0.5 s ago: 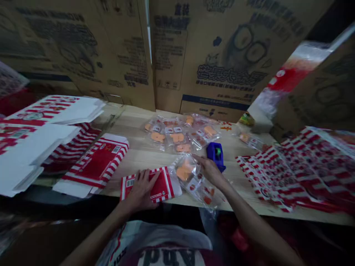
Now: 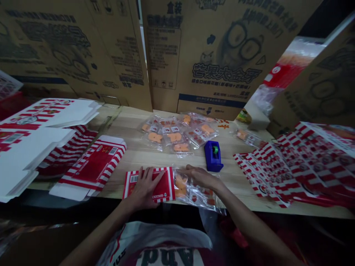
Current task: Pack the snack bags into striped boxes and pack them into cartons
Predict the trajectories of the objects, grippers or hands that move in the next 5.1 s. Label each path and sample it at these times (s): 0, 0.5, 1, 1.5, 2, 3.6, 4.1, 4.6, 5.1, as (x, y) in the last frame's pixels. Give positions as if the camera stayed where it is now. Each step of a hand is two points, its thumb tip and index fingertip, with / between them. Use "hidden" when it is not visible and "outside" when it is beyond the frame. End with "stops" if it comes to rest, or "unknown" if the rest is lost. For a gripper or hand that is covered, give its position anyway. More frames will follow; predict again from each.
red-and-white striped snack box: (149, 185) (150, 184) (152, 184) (171, 192) (172, 207) hidden hidden (171, 205) (171, 211)
clear snack bag: (194, 189) (183, 183) hidden hidden hidden hidden hidden hidden hidden
left hand: (155, 201)/(162, 172) (157, 207)/(163, 172) (158, 201)/(163, 171) (170, 186)/(159, 165) (167, 185)/(166, 184) unknown
right hand: (190, 176)/(178, 174) (191, 176)/(186, 168) (176, 185)/(174, 174) (183, 178)/(190, 173) (186, 184)/(184, 187) unknown

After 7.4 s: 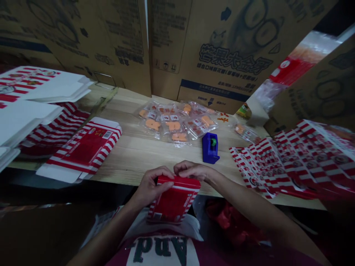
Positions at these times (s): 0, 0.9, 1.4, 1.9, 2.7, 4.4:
red-and-white striped snack box: (174, 198) (281, 139) outside (336, 123) stops
red-and-white striped snack box: (84, 149) hidden hidden (141, 146) (172, 162) (165, 189)
right hand: (181, 177)/(179, 178) (318, 138)/(309, 131) outside (210, 156)/(213, 141) (183, 156)/(182, 152) (178, 161)/(176, 162)

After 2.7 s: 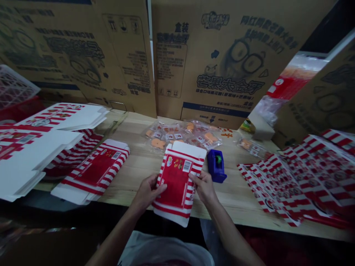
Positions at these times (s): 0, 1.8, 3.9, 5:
red-and-white striped snack box: (177, 182) (170, 212) (163, 203) (153, 216)
left hand: (168, 185)/(166, 184) (164, 178)/(165, 180) (170, 168)/(168, 170) (170, 179)/(169, 181)
right hand: (188, 175)/(187, 170) (184, 181)/(182, 181) unknown

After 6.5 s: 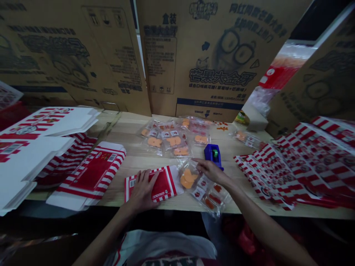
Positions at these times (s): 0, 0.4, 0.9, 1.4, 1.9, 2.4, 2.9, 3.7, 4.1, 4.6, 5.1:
red-and-white striped snack box: (152, 185) (155, 188) (153, 194) (154, 197) (158, 195) (160, 199) (169, 213) (170, 217) (166, 214) (168, 217) (168, 219)
clear snack bag: (203, 188) (197, 188) (194, 193) (199, 195) (183, 189) hidden hidden hidden hidden hidden hidden
left hand: (157, 199)/(158, 172) (159, 205)/(163, 175) (157, 216)/(165, 181) (158, 220)/(165, 184) (163, 216)/(167, 182) (171, 194)/(161, 176) (165, 190)/(158, 174) (167, 192)/(161, 178) (163, 194)/(158, 186) (163, 194)/(158, 189) (160, 188)/(157, 180)
right hand: (196, 167)/(190, 162) (181, 184)/(175, 176) (179, 187)/(176, 177) (209, 184)/(207, 179) (182, 193)/(180, 184) (174, 179)/(172, 170) (173, 179)/(168, 176) (164, 196)/(164, 190) (175, 180)/(173, 176) (180, 190)/(180, 184) (178, 187)/(181, 180)

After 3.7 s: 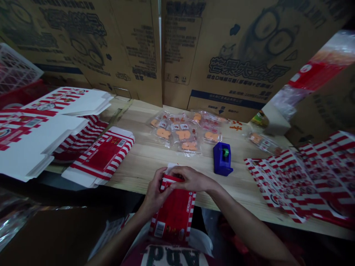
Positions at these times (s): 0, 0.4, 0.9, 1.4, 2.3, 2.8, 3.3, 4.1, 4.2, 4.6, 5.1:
left hand: (173, 184)/(168, 169) (169, 185)/(164, 176) (169, 185)/(164, 180) (167, 179)/(163, 171) (164, 178)/(163, 180) (166, 181)/(169, 179) (169, 181)/(171, 181) (174, 179)/(170, 180) (174, 180)/(170, 180) (177, 181)/(174, 180) (177, 183)/(175, 183)
right hand: (170, 187)/(170, 182) (183, 174)/(182, 169) (185, 184)/(186, 178) (185, 181)/(188, 175) (183, 177)/(187, 181) (185, 185)/(185, 183) (186, 184)/(186, 184) (229, 163)/(227, 165) (231, 166)/(228, 168) (228, 176)/(227, 179) (183, 185)/(188, 186)

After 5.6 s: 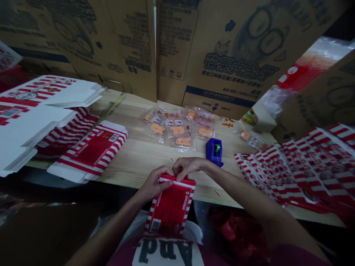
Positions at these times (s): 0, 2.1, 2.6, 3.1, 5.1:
red-and-white striped snack box: (170, 206) hidden (188, 137) (186, 132) (203, 125)
large white carton with red stripes: (25, 129) outside outside outside (198, 169)
left hand: (174, 181)/(173, 179) (49, 133)/(22, 118) (47, 132)/(26, 122) (41, 132)/(36, 138) (152, 177)/(153, 165)

